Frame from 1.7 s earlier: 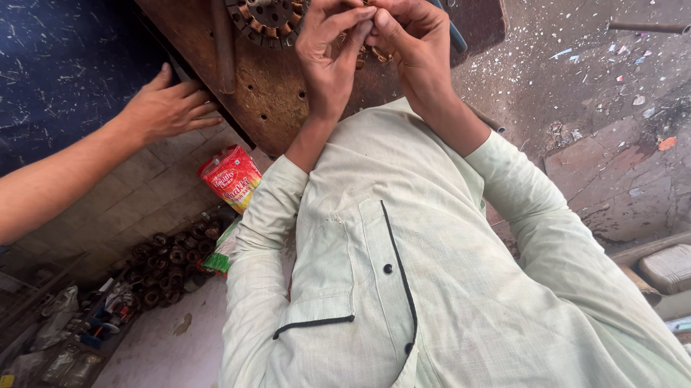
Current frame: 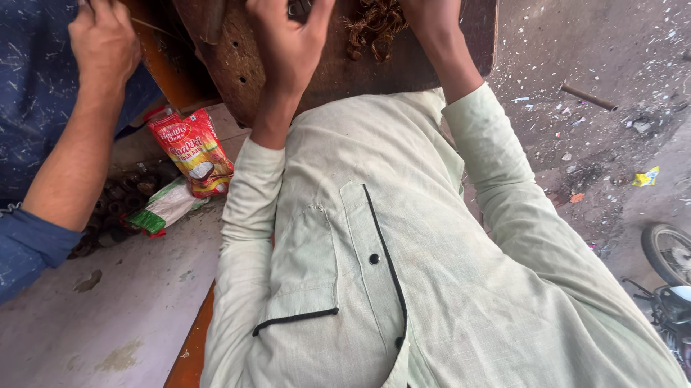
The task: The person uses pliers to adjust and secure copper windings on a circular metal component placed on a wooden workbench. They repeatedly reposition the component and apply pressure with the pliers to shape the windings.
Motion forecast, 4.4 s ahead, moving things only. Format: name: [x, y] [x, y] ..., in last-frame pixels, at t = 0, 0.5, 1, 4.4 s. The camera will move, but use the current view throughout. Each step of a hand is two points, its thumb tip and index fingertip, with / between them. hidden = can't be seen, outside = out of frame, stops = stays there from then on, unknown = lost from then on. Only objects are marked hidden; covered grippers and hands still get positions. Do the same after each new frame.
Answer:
round metal stator with copper windings: [299, 6] [299, 6] [299, 6] [301, 35]
dark-handled cutting pliers: [446, 22] [446, 22] [446, 22] [390, 90]
left hand: outside [264, 10]/[236, 41] outside [318, 18]/[324, 12]

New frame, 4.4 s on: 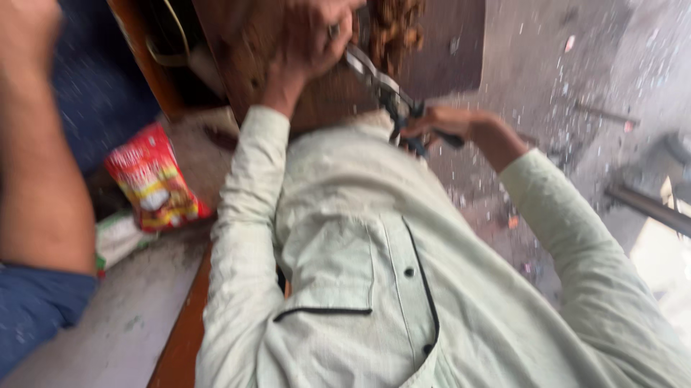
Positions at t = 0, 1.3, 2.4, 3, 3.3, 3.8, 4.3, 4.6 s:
round metal stator with copper windings: [333, 30] outside outside outside outside outside outside outside
dark-handled cutting pliers: [394, 97] [393, 69] [395, 70] [393, 77] [395, 72] [386, 75] stops
left hand: [344, 19]/[349, 14] outside outside outside outside [299, 32]/[327, 37] [308, 21]/[317, 50] [313, 26]/[315, 54]
right hand: [404, 134]/[401, 132] [389, 95]/[397, 104] [405, 101]/[421, 105] [403, 103]/[414, 109] [403, 102]/[408, 110] [395, 107]/[406, 114] [394, 104]/[400, 111] [391, 104]/[411, 110]

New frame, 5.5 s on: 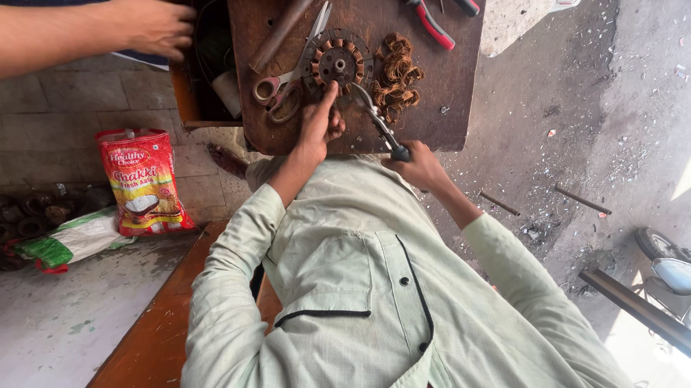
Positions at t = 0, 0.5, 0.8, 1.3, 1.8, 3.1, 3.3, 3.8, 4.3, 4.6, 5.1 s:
dark-handled cutting pliers: [383, 129] [392, 138] [389, 138] [383, 146] [377, 138] [378, 140] [382, 137] [380, 132] [376, 129] [382, 134] [386, 137]
left hand: [333, 87]/[336, 110] [331, 87]/[336, 89] [330, 89]/[333, 89] [338, 91]/[330, 90] [338, 89]/[335, 86] [343, 82]/[340, 79] stops
right hand: [384, 163]/[392, 162] [392, 166]/[395, 168] [396, 167]/[394, 169] [388, 171]/[388, 174] [378, 168]/[393, 167] [377, 172]/[386, 170] [385, 164]/[385, 168] [378, 161]/[389, 173] [376, 170]/[390, 172] [381, 169]/[383, 175] [383, 171]/[394, 178]

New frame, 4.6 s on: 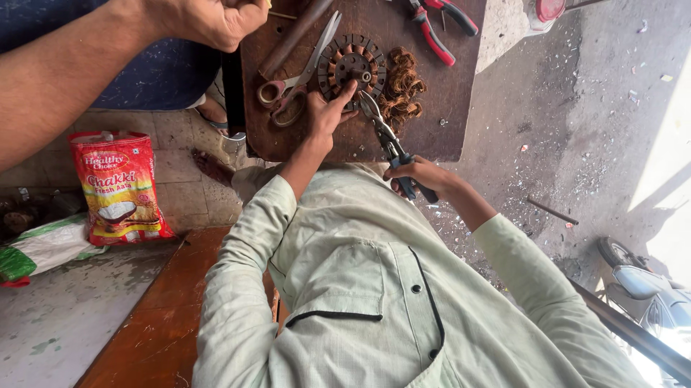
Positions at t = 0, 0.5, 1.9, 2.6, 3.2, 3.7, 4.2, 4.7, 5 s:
right hand: [388, 174]/[388, 180] [389, 176]/[398, 184] [391, 162]/[388, 177] [385, 158]/[379, 173] [385, 173]/[393, 178] [384, 159]/[395, 158] [387, 171]/[393, 169] [377, 169]/[388, 175] [376, 169]/[386, 174]

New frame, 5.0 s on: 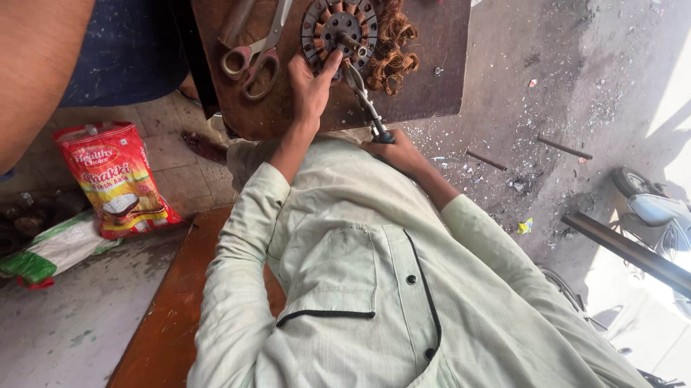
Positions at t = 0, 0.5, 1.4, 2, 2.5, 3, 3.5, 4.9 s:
left hand: [340, 51]/[334, 53] [339, 53]/[319, 57] [328, 41]/[319, 39] [333, 51]/[313, 40] [335, 57]/[317, 38] [340, 61]/[322, 38] stops

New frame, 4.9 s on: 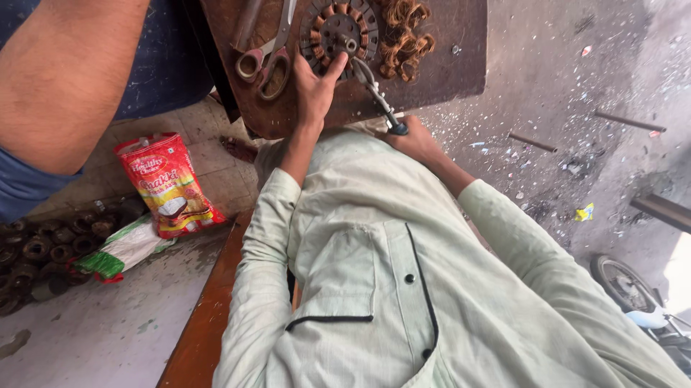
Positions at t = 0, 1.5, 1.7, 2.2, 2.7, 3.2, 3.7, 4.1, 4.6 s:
round metal stator with copper windings: [340, 36] [343, 35] [344, 31] [343, 33] [329, 32] [326, 34] [330, 45] [333, 48] [339, 52]
dark-handled cutting pliers: [382, 102] [380, 102] [381, 99] [385, 100] [397, 99] [395, 104] [393, 106] [393, 115] [393, 116]
left hand: [344, 57]/[324, 36] [346, 55]/[328, 39] [349, 56]/[329, 33] [346, 53]/[329, 36] [328, 53]/[327, 51] [340, 54]/[338, 54] [345, 56]/[342, 55] [340, 61]/[330, 64] [345, 64]/[336, 67]
right hand: [381, 138]/[396, 143] [377, 138]/[391, 137] [378, 140]/[392, 134] [386, 131]/[398, 136] [393, 127]/[414, 141] [400, 126]/[401, 142] [398, 122]/[400, 142] [399, 132]/[407, 149] [393, 144]/[416, 148]

